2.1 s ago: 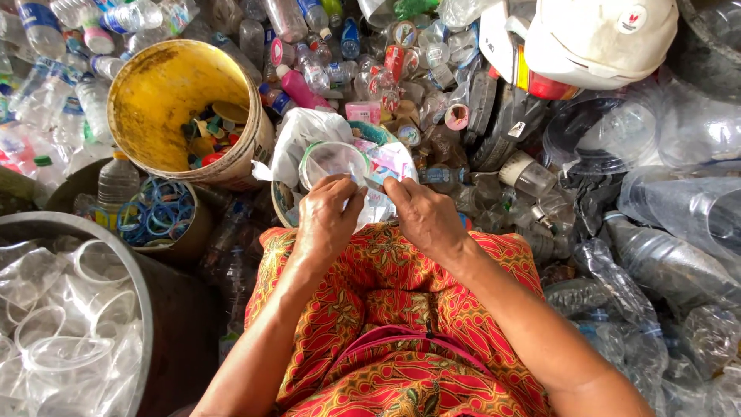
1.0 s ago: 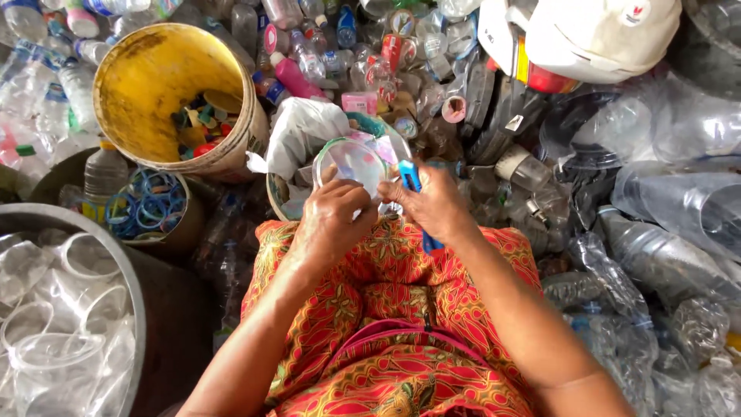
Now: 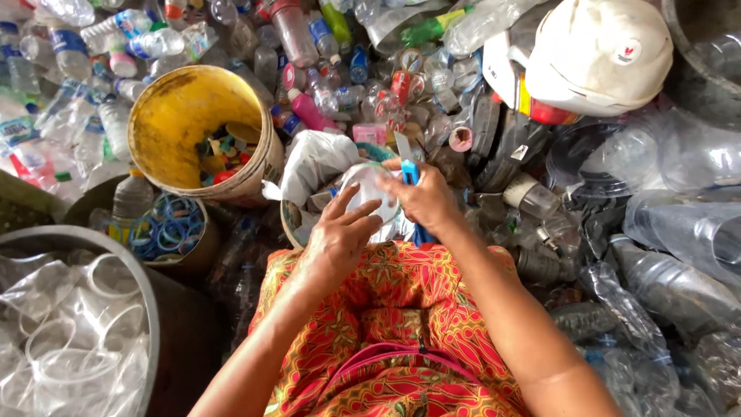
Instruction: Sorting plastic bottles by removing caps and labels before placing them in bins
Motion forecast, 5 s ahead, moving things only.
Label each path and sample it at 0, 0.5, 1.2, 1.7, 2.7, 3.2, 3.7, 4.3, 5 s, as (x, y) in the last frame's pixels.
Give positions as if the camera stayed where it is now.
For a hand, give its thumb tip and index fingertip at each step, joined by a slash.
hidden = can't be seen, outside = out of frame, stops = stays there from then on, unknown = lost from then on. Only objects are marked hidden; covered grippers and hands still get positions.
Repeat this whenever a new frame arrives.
blue utility knife: (411, 180) (407, 180) (410, 180) (412, 180) (417, 209) (422, 200) (422, 219) (399, 241) (415, 261)
clear plastic cup with green-edged rim: (369, 195) (336, 178) (346, 200) (367, 204) (367, 255) (373, 242) (357, 261) (381, 291) (71, 312)
left hand: (374, 226)/(379, 224) (350, 195)/(345, 195) (356, 219)/(348, 223) (370, 221)/(362, 226) (366, 242)/(357, 247) (354, 227)/(344, 239) (364, 247)/(349, 247) (353, 279)/(347, 276) (61, 330)/(44, 348)
right hand: (378, 181)/(386, 169) (393, 179)/(396, 175) (421, 188)/(418, 196) (391, 182)/(392, 179) (389, 215)/(391, 216) (388, 213)/(389, 188) (400, 230)/(394, 223) (383, 256)/(383, 252) (390, 233)/(392, 242)

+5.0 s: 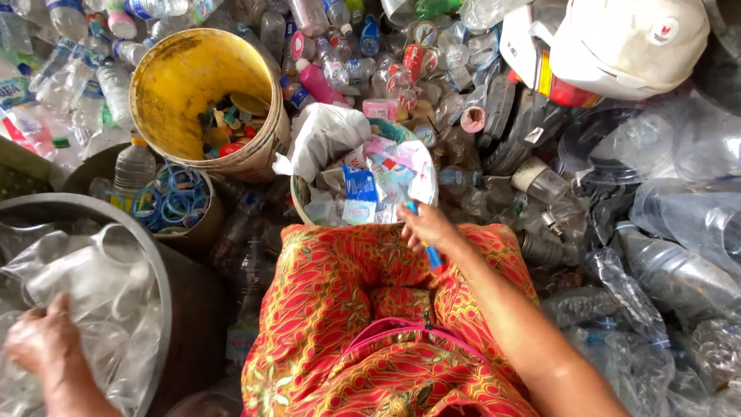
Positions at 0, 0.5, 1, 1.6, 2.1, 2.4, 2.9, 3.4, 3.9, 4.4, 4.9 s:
blue utility knife: (424, 235) (468, 149) (414, 96) (435, 75) (481, 149) (438, 199) (453, 223) (467, 244) (452, 188) (469, 175) (457, 181)
clear plastic cup with red-printed seal: (399, 83) (399, 83) (397, 70) (400, 51) (432, 154) (405, 168) (408, 165) (406, 167) (419, 165) (434, 150) (426, 147)
red and white cup seal: hidden hidden hidden (400, 66) (431, 163) (399, 172) (403, 167) (401, 172) (415, 168) (429, 151) (420, 150)
left hand: (63, 293)/(46, 311) (210, 201)/(211, 183) (384, 202)/(387, 186) (382, 104)/(370, 76) (430, 141)/(433, 116) (396, 138)/(406, 134) (413, 140)/(410, 138) (409, 139)/(407, 144) (411, 135)/(412, 131) (448, 190)/(423, 102) (442, 182)/(428, 117)
right hand: (400, 206)/(401, 216) (451, 137)/(445, 139) (392, 87)/(387, 80) (413, 71)/(417, 69) (442, 150)/(443, 137) (437, 157)/(425, 154) (424, 172)/(421, 155) (413, 182)/(405, 185) (450, 134)/(441, 132) (452, 142)/(455, 140) (441, 154)/(445, 151)

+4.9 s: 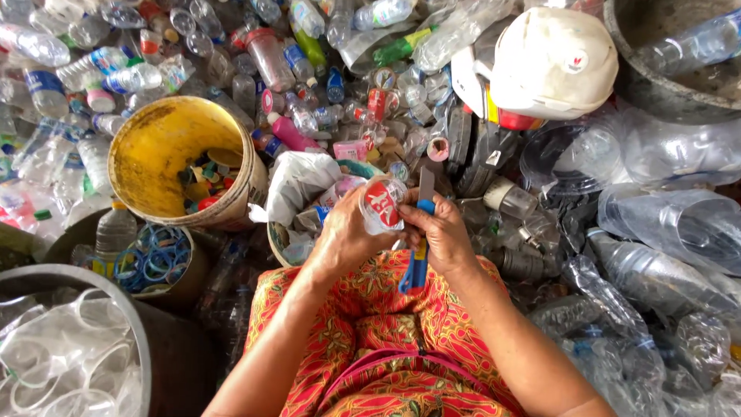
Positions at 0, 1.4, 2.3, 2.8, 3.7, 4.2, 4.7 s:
blue utility knife: (420, 229) hidden (409, 215) (414, 217) (397, 254) (403, 228) (237, 283)
clear plastic cup with red-printed seal: (383, 205) (378, 212) (389, 219) (379, 213) (361, 227) (367, 216) (182, 297)
red and white cup seal: (382, 205) hidden (389, 220) hidden hidden (366, 248) (366, 248)
left hand: (405, 233)/(384, 175) (381, 195)/(384, 184) (395, 241)/(385, 191) (392, 235)/(382, 201) (366, 237)/(367, 236) (367, 220)/(367, 220) (154, 300)/(146, 297)
right hand: (402, 206)/(406, 202) (393, 227)/(393, 230) (387, 214)/(392, 212) (377, 219)/(381, 214) (376, 204)/(374, 212) (374, 214)/(382, 205) (196, 284)/(195, 269)

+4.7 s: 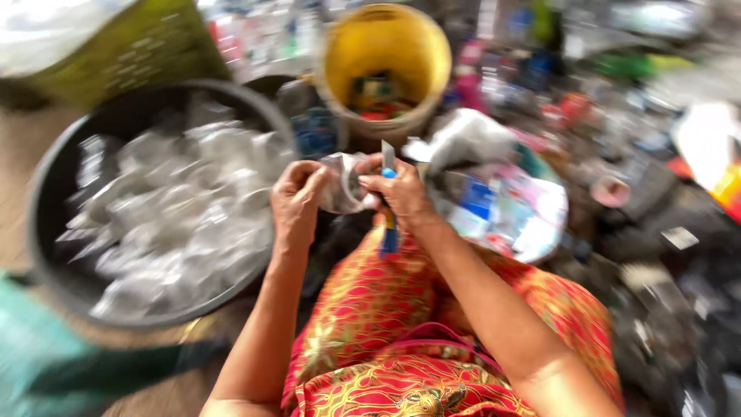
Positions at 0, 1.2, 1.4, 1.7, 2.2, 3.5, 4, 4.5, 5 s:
blue utility knife: (389, 199) (402, 187) (573, 147) (543, 163) (535, 166) hidden hidden (544, 229) (468, 252)
clear plastic cup with red-printed seal: (345, 183) (167, 175) hidden hidden hidden hidden hidden hidden hidden
clear bottle with pink SoSoft sleeve: (517, 143) (517, 143) (517, 143) (517, 143) (517, 143) (474, 155) (583, 88) (479, 176) (391, 209)
left hand: (328, 172)/(322, 165) (185, 163)/(192, 165) (453, 180)/(461, 161) (506, 179)/(508, 178) (502, 171)/(506, 172) (476, 130)/(461, 139) (585, 49)/(577, 27) (517, 172)/(491, 105) (412, 166)/(396, 137)
right hand: (361, 179)/(365, 167) (370, 154)/(365, 155) (561, 121)/(555, 121) (513, 162)/(507, 136) (515, 161)/(533, 159) (488, 177)/(495, 154) (615, 89)/(625, 67) (519, 208)/(538, 160) (461, 193)/(444, 200)

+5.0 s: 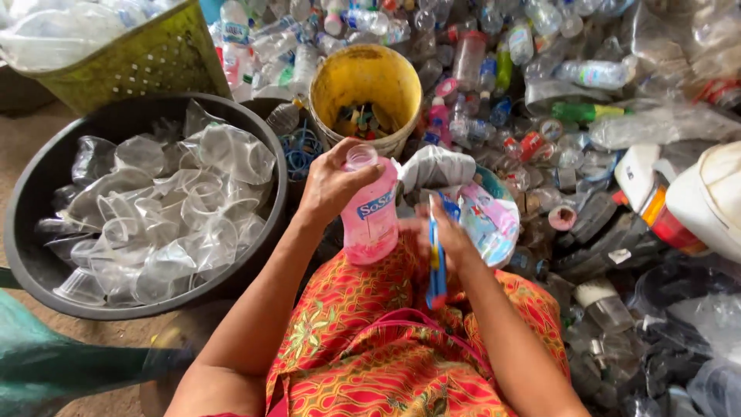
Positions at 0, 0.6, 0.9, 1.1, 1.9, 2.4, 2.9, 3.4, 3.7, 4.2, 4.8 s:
blue utility knife: (435, 255) hidden hidden hidden hidden (403, 194) (410, 193) (440, 194) (417, 203) (480, 172) (561, 209)
clear bottle with pink SoSoft sleeve: (369, 208) (364, 197) (368, 183) (384, 161) (356, 187) (373, 200) (381, 198) (380, 206) (375, 207) (441, 236) (370, 124)
small torn pink label strip: hidden hidden hidden hidden hidden hidden hidden (412, 182) (407, 192) (467, 158) (539, 194)
left hand: (389, 172)/(376, 150) (376, 148)/(362, 142) (374, 140)/(363, 136) (363, 108)/(355, 110) (357, 132)/(344, 135) (376, 138)/(362, 135) (393, 142)/(379, 139) (380, 151)/(367, 143) (384, 161)/(368, 152) (420, 154)/(429, 155) (309, 82)/(313, 86)
right hand: (430, 202)/(416, 210) (393, 207)/(393, 206) (379, 192)/(383, 194) (414, 202)/(418, 202) (374, 201)/(376, 197) (371, 193)/(387, 169) (401, 178)/(404, 178) (430, 167)/(438, 169) (379, 208)/(404, 168) (451, 160)/(464, 174) (546, 199)/(550, 201)

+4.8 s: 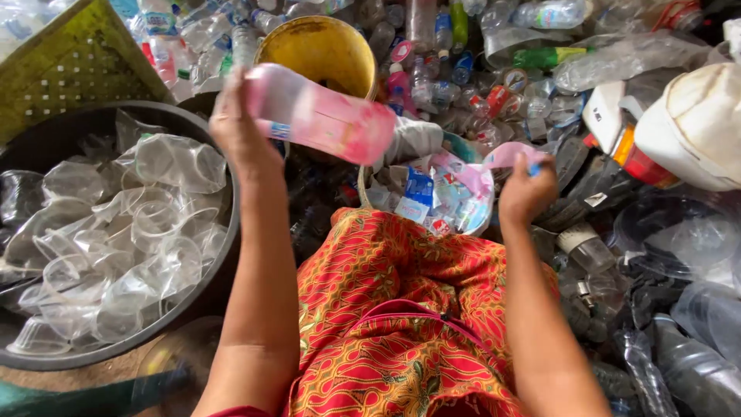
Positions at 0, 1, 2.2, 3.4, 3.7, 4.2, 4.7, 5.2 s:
blue utility knife: (534, 168) (458, 204) (499, 149) (495, 128) (503, 140) (506, 140) (554, 158) (536, 188)
clear bottle with pink SoSoft sleeve: (315, 114) (392, 149) (414, 75) (420, 93) (441, 117) (454, 107) (420, 85) (434, 77)
small torn pink label strip: (509, 156) (444, 163) (421, 202) stops
large pink label sheet: hidden hidden hidden hidden hidden hidden (476, 162) (488, 148)
left hand: (237, 76)/(245, 78) (407, 109)/(374, 88) (407, 21)/(367, 15) (405, 36)/(398, 17) (419, 47)/(407, 24) (487, 114)/(436, 76) (416, 76)/(426, 68) (418, 57)/(432, 60)
right hand: (517, 159)/(522, 161) (445, 162)/(457, 171) (469, 141)/(483, 133) (468, 118)/(465, 110) (481, 124)/(483, 132) (461, 140)/(484, 153) (497, 157)/(511, 159) (524, 163)/(528, 174)

